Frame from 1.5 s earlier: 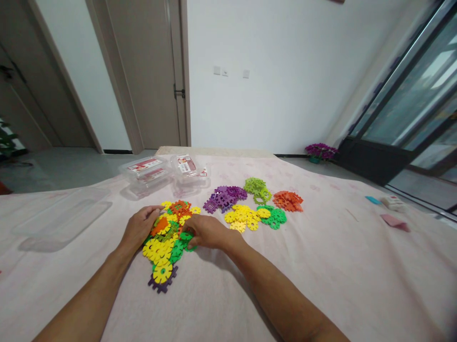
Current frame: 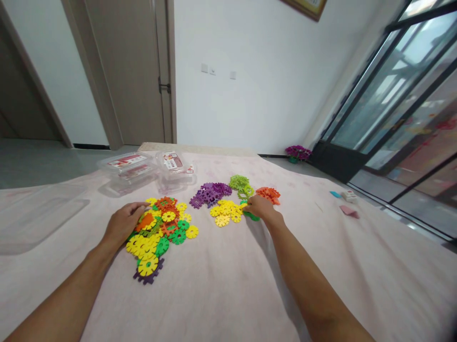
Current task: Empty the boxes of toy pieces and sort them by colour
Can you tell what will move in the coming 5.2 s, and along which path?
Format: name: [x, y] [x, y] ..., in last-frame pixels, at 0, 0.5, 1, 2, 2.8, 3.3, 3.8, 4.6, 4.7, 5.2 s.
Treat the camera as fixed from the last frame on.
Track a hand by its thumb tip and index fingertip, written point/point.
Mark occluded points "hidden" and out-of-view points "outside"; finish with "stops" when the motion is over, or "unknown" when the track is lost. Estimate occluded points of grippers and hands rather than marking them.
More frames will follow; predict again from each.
right hand: [245, 208]/[249, 207] [247, 210]/[248, 203] [245, 209]/[246, 207] [240, 203]/[240, 207] [225, 205]/[229, 196] [202, 202]/[208, 182] [229, 193]/[227, 186] [242, 198]/[245, 189] [241, 195]/[244, 188] [225, 192]/[222, 187]

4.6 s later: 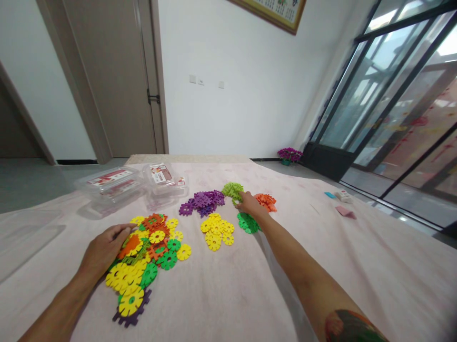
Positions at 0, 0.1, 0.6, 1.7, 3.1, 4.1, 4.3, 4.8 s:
right hand: [237, 207]/[239, 197] [236, 204]/[239, 196] [218, 203]/[215, 198] [170, 254]/[170, 249] [187, 248]/[189, 237] [210, 219]/[209, 216] [189, 236]/[188, 233] [170, 258]/[173, 251]

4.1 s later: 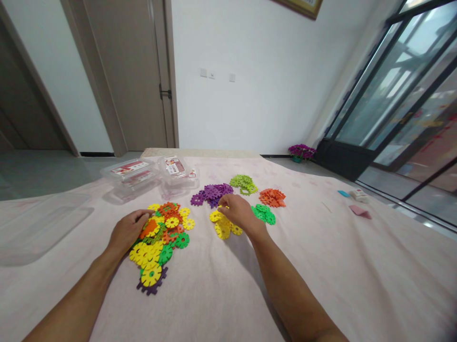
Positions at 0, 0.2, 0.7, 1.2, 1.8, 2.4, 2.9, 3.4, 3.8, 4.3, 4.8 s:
green snowflake disc: [182, 240] [182, 240] [182, 238] [238, 202] hidden hidden hidden hidden hidden hidden hidden
green snowflake disc: [166, 254] [166, 254] [166, 254] [166, 254] [166, 254] [159, 256] [182, 227] [250, 206] hidden hidden hidden
left hand: [148, 215]/[152, 213] [148, 214]/[153, 214] [148, 215]/[152, 214] [148, 215]/[153, 214] [148, 215]/[152, 213] [148, 215]/[152, 213] [148, 215]/[152, 213] [148, 215]/[152, 213] [157, 215]/[161, 208] [162, 219]/[164, 199] [166, 258]/[173, 228]
right hand: [221, 210]/[219, 207] [201, 224]/[200, 221] [184, 242]/[186, 236] [240, 198]/[238, 200] [194, 230]/[190, 232] [163, 261]/[170, 256] [190, 228]/[196, 233] [253, 204]/[254, 207] [208, 216]/[203, 210] [176, 245]/[177, 227] [182, 235]/[179, 226]

